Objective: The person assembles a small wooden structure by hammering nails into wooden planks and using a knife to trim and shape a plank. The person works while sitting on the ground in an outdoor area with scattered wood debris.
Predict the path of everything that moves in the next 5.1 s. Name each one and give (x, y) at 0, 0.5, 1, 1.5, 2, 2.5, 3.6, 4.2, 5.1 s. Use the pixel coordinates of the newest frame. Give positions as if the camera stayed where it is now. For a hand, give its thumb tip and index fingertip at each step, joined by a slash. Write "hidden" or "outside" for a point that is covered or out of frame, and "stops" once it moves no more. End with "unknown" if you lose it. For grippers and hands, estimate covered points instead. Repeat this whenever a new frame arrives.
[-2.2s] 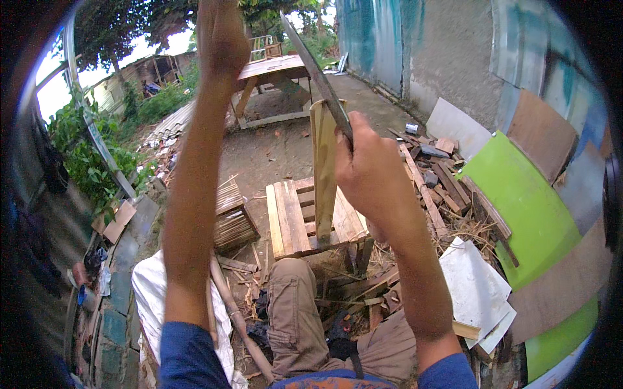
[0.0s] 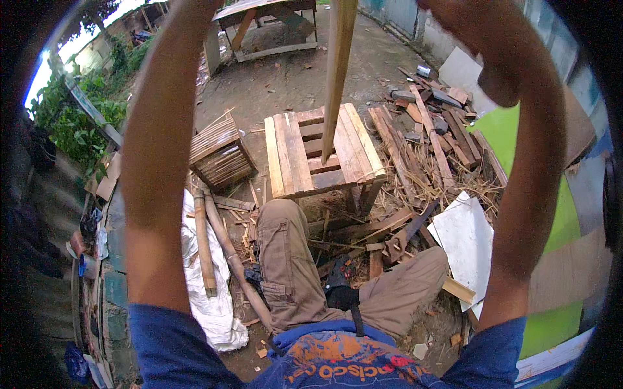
machete with wooden handle: hidden hidden (358, 65) (344, 101) (328, 124) (330, 139) (339, 167) (346, 198) (330, 137)
long flat bamboo slat: (337, 68) (313, 61) (340, 81) (335, 87) (313, 93) (300, 97) (287, 109) (244, 162) (253, 150)
narrow bamboo strip: hidden hidden hidden hidden (322, 80) (307, 79) (406, 174) stops
left hand: outside outside (302, 21)/(293, 36) (305, 59)/(299, 75) (297, 84)/(294, 98) (302, 87)/(299, 96) (264, 75)/(287, 73) (181, 153)/(201, 142) (218, 120)/(241, 139)
right hand: outside/(411, 7) outside (373, 77)/(382, 77) (356, 113)/(362, 112) (341, 136)/(347, 137) (337, 149)/(342, 147) (344, 190)/(348, 199) (342, 229)/(352, 219) (333, 189)/(337, 176)

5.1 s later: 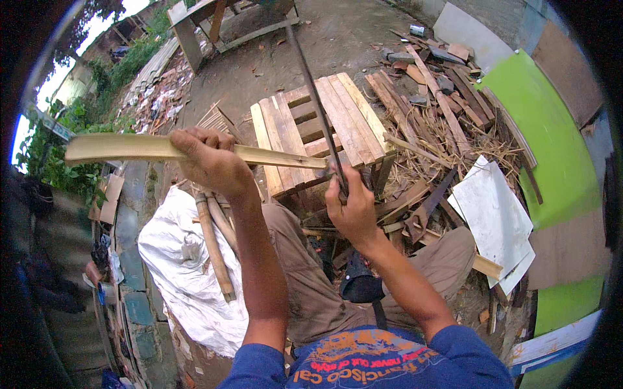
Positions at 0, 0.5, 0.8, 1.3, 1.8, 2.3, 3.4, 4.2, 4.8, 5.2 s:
machete with wooden handle: (321, 119) (335, 145) (326, 135) (329, 125) (330, 159) (334, 171) (327, 156) (336, 172) (303, 142) (264, 156)
long flat bamboo slat: (229, 153) (229, 141) (229, 141) (236, 135) (236, 123) (230, 135) (231, 118) (235, 129) (237, 138) (233, 157)
left hand: (170, 134)/(203, 148) (174, 116)/(205, 132) (172, 116)/(202, 129) (187, 104)/(217, 119) (193, 94)/(223, 108) (186, 110)/(215, 125) (188, 104)/(211, 107) (196, 124)/(212, 119) (172, 139)/(204, 115) (212, 146)/(207, 149)
right hand: (334, 181)/(337, 165) (339, 191)/(341, 175) (336, 186)/(339, 171) (338, 186)/(343, 163) (338, 194)/(340, 177) (346, 205)/(349, 195) (331, 206)/(339, 192) (342, 203)/(346, 195) (328, 197)/(330, 177) (293, 204)/(291, 174)

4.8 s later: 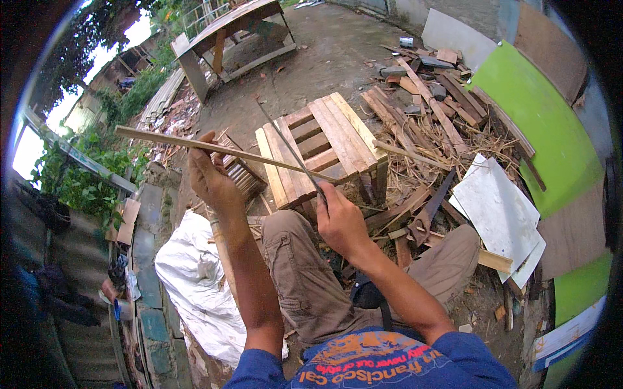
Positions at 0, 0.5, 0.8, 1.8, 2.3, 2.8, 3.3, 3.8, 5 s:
machete with wooden handle: (295, 156) (262, 168) (302, 171) (314, 170) (340, 185) (344, 187) (389, 152) (440, 118) (408, 102)
long flat bamboo slat: (238, 154) (236, 168) (231, 182) (241, 203) (244, 199) (233, 218) (265, 210) (314, 161) (238, 125)
left hand: (188, 155)/(212, 137) (219, 160)/(216, 163) (212, 180)/(207, 180) (226, 205)/(226, 198) (220, 206)/(224, 199) (188, 236)/(189, 228) (198, 246)/(196, 239) (256, 212)/(261, 201) (160, 50)/(189, 38)
right hand: (320, 201)/(321, 183) (289, 207)/(285, 181) (321, 210)/(321, 194) (336, 203)/(340, 201) (349, 209)/(353, 211) (354, 215)/(356, 216) (368, 160)/(369, 171) (411, 114)/(412, 120) (386, 148)/(386, 156)

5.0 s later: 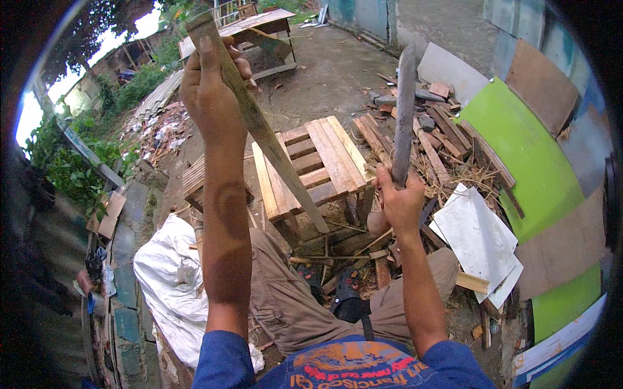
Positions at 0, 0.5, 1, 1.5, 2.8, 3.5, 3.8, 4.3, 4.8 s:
machete with wooden handle: (403, 131) (320, 149) (288, 148) (326, 200) (282, 145) (319, 126) (314, 189) (326, 203) (322, 192)
long flat bamboo slat: (261, 131) (270, 120) (248, 121) (265, 134) (260, 139) (262, 138) (256, 150) (254, 148) (225, 173)
left hand: (207, 45)/(232, 42) (231, 57)/(241, 55) (208, 81)/(219, 71) (211, 81)/(220, 73) (200, 104)/(210, 92) (203, 104)/(224, 87) (182, 122)/(201, 97) (180, 107)/(198, 92) (147, 150)/(167, 142)
right hand: (380, 170)/(378, 178) (333, 195)/(333, 187) (304, 188)/(309, 180) (334, 226)/(337, 222) (304, 199)/(307, 192) (326, 188)/(329, 184) (323, 223)/(326, 220) (335, 229)/(338, 230) (330, 227)/(330, 224)

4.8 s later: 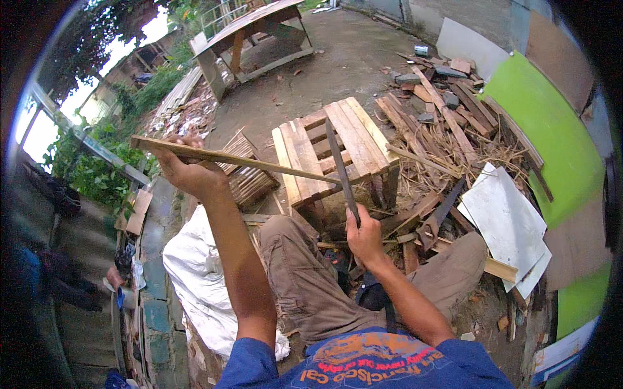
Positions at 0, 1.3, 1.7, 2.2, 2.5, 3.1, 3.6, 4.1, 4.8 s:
machete with wooden handle: (343, 175) (265, 184) (279, 184) (323, 186) (322, 190) (314, 196) (353, 197) (358, 199) (457, 176)
long flat bamboo slat: (238, 161) (242, 182) (246, 189) (250, 188) (252, 183) (249, 190) (257, 183) (251, 192) (352, 202)
left hand: (157, 147)/(177, 137) (149, 188)/(183, 174) (150, 213)/(187, 193) (145, 208)/(184, 190) (148, 201)/(187, 181) (153, 202)/(187, 191) (149, 198)/(190, 182) (139, 214)/(176, 196) (238, 217)/(260, 204)
right hand: (352, 210)/(353, 208) (311, 222)/(307, 208) (314, 219)/(313, 207) (349, 215)/(346, 203) (350, 215)/(349, 210) (337, 218)/(339, 211) (367, 219)/(370, 217) (366, 216)/(370, 221) (438, 177)/(435, 181)

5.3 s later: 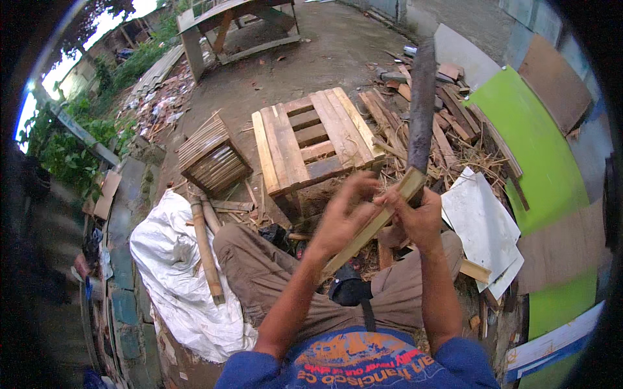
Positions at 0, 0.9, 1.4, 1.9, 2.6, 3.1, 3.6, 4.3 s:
machete with wooden handle: (421, 131) (391, 201) (350, 171) (244, 118) (228, 142) (309, 161) (303, 169) (294, 179)
long flat bamboo slat: (375, 224) (265, 90) (244, 84) (234, 106) (235, 154) (233, 147) (237, 145) (230, 149)
left hand: (375, 206)/(373, 176) (218, 38)/(240, 36) outside/(170, 22) (91, 40)/(144, 70) (67, 125)/(129, 158) (73, 103)/(117, 145) (68, 105)/(102, 139) (76, 109)/(102, 142)
right hand: (392, 191)/(391, 188) (384, 232)/(378, 235) (353, 211)/(355, 197) (282, 179)/(280, 151) (287, 220)/(283, 188) (331, 198)/(332, 188) (320, 211)/(323, 201) (319, 209)/(320, 202)

